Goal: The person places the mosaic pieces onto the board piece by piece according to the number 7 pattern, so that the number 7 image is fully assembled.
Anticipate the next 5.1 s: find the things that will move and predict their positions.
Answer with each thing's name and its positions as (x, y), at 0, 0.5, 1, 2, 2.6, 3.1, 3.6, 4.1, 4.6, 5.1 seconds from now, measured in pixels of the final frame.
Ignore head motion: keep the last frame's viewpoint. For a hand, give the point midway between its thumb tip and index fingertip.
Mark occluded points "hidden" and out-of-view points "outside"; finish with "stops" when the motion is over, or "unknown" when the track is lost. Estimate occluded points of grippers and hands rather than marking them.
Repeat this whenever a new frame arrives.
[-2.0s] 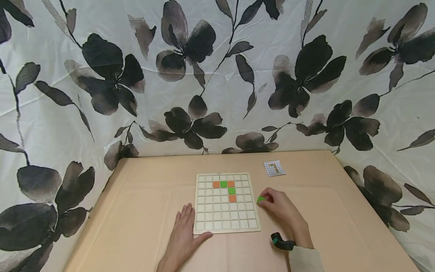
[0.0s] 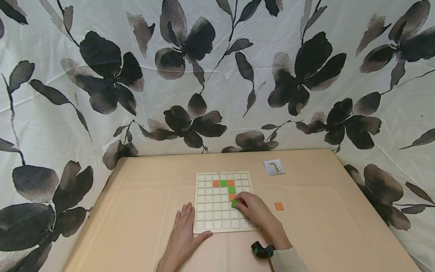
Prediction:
right hand: (233, 205) (231, 206) (231, 205) (231, 209) (236, 204) (244, 201) (249, 202) (256, 202) (264, 203) (271, 205)

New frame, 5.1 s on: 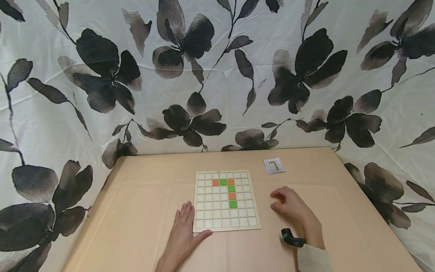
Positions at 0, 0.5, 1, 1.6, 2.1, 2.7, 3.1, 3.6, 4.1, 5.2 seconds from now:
orange square mosaic tile: (279, 204) (279, 204) (279, 204) (280, 203) (278, 200) (272, 198) (267, 198) (259, 200) (250, 204) hidden
right hand: (271, 203) (276, 206) (277, 208) (278, 207) (276, 203) (270, 200) (264, 200) (256, 202) (248, 205) unknown

